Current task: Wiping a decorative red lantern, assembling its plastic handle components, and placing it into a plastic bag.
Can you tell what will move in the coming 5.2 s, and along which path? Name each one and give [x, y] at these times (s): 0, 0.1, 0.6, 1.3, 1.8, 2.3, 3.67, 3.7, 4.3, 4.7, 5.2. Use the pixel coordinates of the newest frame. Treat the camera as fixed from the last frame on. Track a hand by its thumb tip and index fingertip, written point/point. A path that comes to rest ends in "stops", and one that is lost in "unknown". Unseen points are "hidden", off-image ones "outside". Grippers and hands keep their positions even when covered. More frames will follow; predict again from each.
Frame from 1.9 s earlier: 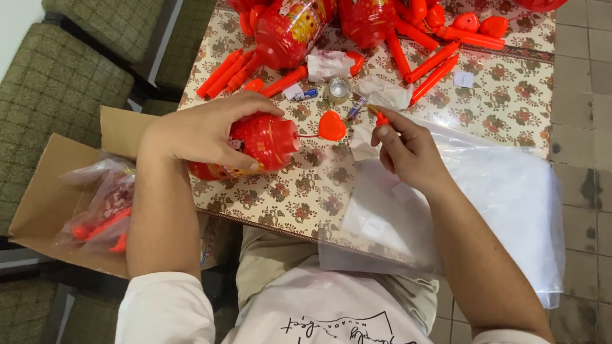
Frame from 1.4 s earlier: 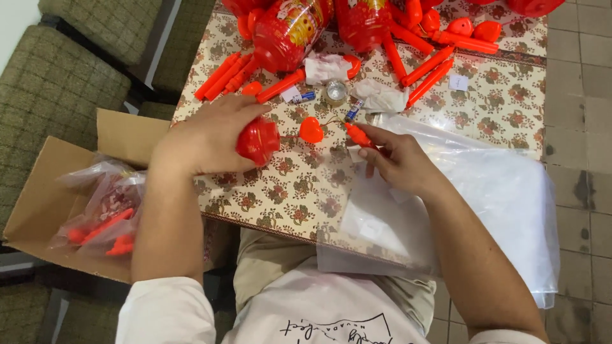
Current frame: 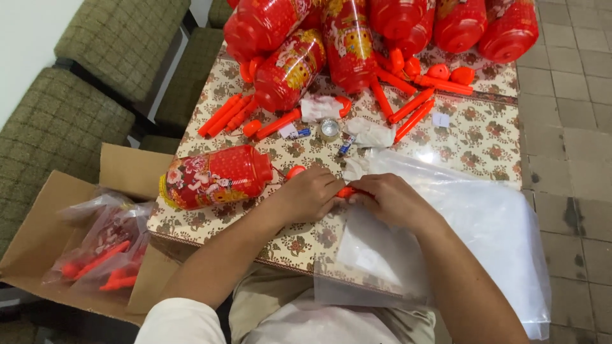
red tube handle: [358, 192] [357, 191] [359, 188] [358, 183] [358, 180] [357, 181] [359, 178] [359, 178] [360, 178] [366, 167] [371, 162]
red handle cap with wire: [341, 192] [341, 191] [340, 187] [337, 183] [338, 179] [338, 180] [340, 177] [340, 177] [340, 176] [340, 175] [340, 171]
left hand: [345, 201]/[341, 188] [345, 198]/[342, 187] [344, 194]/[343, 182] [342, 188]/[341, 177] [342, 186]/[341, 174] [344, 187]/[343, 175] [346, 185]/[342, 172] [346, 185]/[342, 172] [347, 184]/[342, 173] [348, 184]/[342, 170] [343, 153]/[352, 142]
right hand: [348, 196]/[347, 192] [348, 196]/[347, 190] [349, 193]/[349, 185] [348, 191]/[349, 169] [350, 187]/[352, 174] [351, 188]/[351, 173] [355, 184]/[352, 172] [354, 184]/[352, 172] [356, 182]/[353, 170] [361, 173]/[359, 159] [371, 169]/[368, 154]

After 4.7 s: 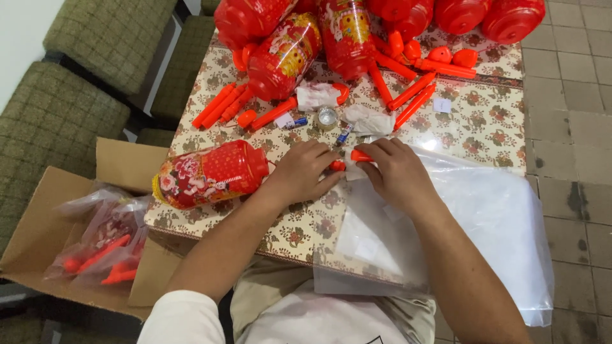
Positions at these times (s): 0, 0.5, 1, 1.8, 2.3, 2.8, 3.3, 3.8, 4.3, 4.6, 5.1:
blue AA battery: [343, 135] [344, 130] [345, 125] [348, 140] [358, 144] [360, 145] [362, 146] [362, 149] [359, 150] [354, 152] [358, 161]
blue AA battery: [296, 122] [296, 122] [296, 122] [296, 122] hidden hidden hidden [332, 122] [333, 122] [331, 116] [319, 136]
left hand: [345, 174]/[339, 160] [340, 142]/[349, 130] [339, 141]/[340, 135] [342, 139]/[348, 121] [305, 120]/[318, 105] [296, 136]/[305, 121] [302, 137]/[311, 107] [333, 127]/[333, 108] [329, 129]/[322, 128] [326, 123]/[325, 94] [338, 125]/[341, 121]
right hand: [359, 162]/[356, 148] [369, 158]/[365, 143] [370, 157]/[366, 143] [354, 158]/[355, 141] [359, 157]/[360, 139] [360, 156]/[361, 140] [362, 157]/[362, 140] [360, 158]/[359, 141] [359, 160]/[358, 142] [356, 162]/[354, 146] [356, 163]/[352, 147]

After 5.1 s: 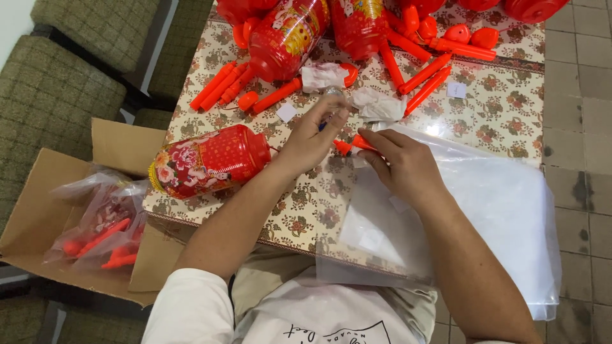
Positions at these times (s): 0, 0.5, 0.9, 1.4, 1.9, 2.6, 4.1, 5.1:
red tube handle: [367, 144] [378, 146] [391, 136] [425, 121] [434, 116] [435, 115] [364, 134] [371, 138]
blue AA battery: [365, 148] [369, 157] [371, 164] [401, 170] [403, 165] [380, 152] [341, 110] [352, 119]
blue AA battery: [325, 121] [334, 137] [341, 149] hidden hidden hidden hidden [318, 133]
left hand: [346, 110]/[349, 105] [337, 139]/[358, 138] [365, 164]/[375, 144] [373, 164]/[379, 154] [381, 181]/[395, 181] [374, 161]/[387, 148] [340, 110]/[334, 95] [353, 123]/[348, 102]
right hand: [363, 151]/[360, 133] [368, 147]/[373, 130] [384, 142]/[414, 110] [429, 122]/[467, 98] [448, 115]/[477, 96] [450, 116]/[476, 99] [368, 148]/[361, 127] [362, 149]/[360, 127]

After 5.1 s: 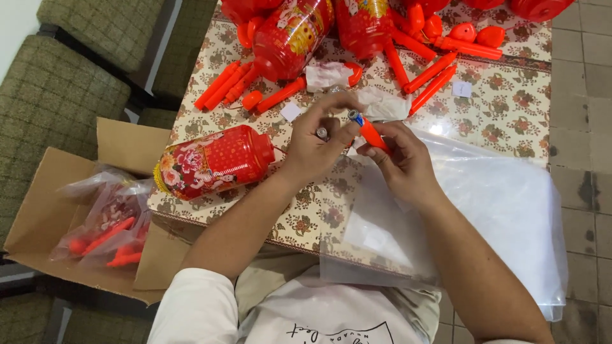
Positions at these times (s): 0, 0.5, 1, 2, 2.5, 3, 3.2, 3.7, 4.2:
red tube handle: [375, 138] [379, 134] [377, 134] [382, 123] [384, 121] [374, 132] [371, 137] [395, 121] [398, 117]
blue AA battery: [322, 132] [330, 123] [338, 113] [335, 210] [360, 140] [329, 111] [341, 119] [393, 103] [395, 102]
left hand: [358, 122]/[353, 101] [351, 129]/[370, 117] [352, 124]/[326, 85] [351, 222]/[351, 199] [347, 154]/[367, 139] [338, 110]/[341, 100] [356, 122]/[356, 112] [339, 123]/[355, 101] [337, 146]/[346, 139]
right hand: [367, 149]/[364, 126] [373, 145]/[371, 126] [372, 145]/[369, 125] [381, 140]/[382, 122] [381, 138]/[380, 121] [373, 143]/[370, 124] [370, 146]/[366, 125] [391, 133]/[390, 114] [398, 130]/[391, 114]

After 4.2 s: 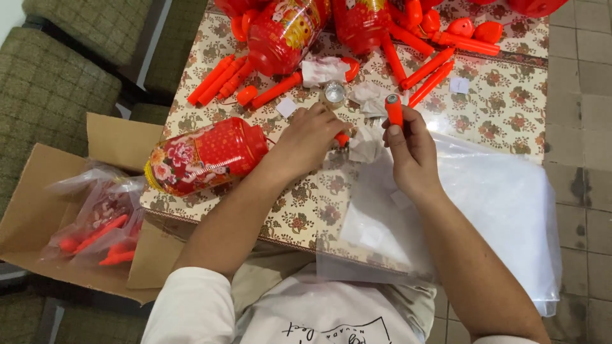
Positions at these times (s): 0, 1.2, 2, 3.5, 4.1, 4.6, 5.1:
red tube handle: [395, 115] [369, 126] [373, 136] [373, 145] [376, 142] [368, 140] [373, 139]
red handle cap with wire: [341, 140] [343, 119] [343, 124] [342, 140] [346, 135] stops
left hand: [333, 144]/[342, 136] [349, 126]/[352, 115] [351, 131]/[360, 119] [351, 147]/[350, 141] [353, 143]/[357, 135] stops
right hand: [395, 127]/[388, 111] [374, 132]/[374, 117] [368, 143]/[374, 127] [365, 154]/[370, 137] [364, 148]/[372, 134] [367, 142]/[369, 138] [361, 148]/[367, 124]

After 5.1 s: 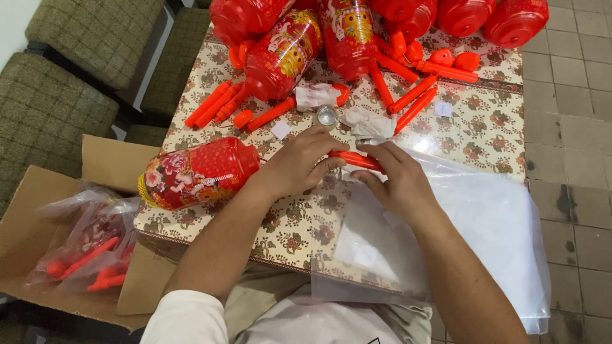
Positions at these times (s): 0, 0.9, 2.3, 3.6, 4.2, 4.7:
red decorated lantern: [200, 174] [231, 177] [325, 149] [332, 151] stops
red tube handle: [363, 161] [382, 142] [385, 161] [380, 170] stops
red handle cap with wire: [338, 155] [364, 130] [389, 131] [386, 145] stops
left hand: [344, 162]/[345, 155] [262, 217]/[260, 142] [311, 153]/[315, 106] [316, 165]/[318, 102] stops
right hand: [352, 169]/[358, 147] [386, 150]/[384, 142] [392, 156]/[372, 153] [395, 165]/[366, 163] stops

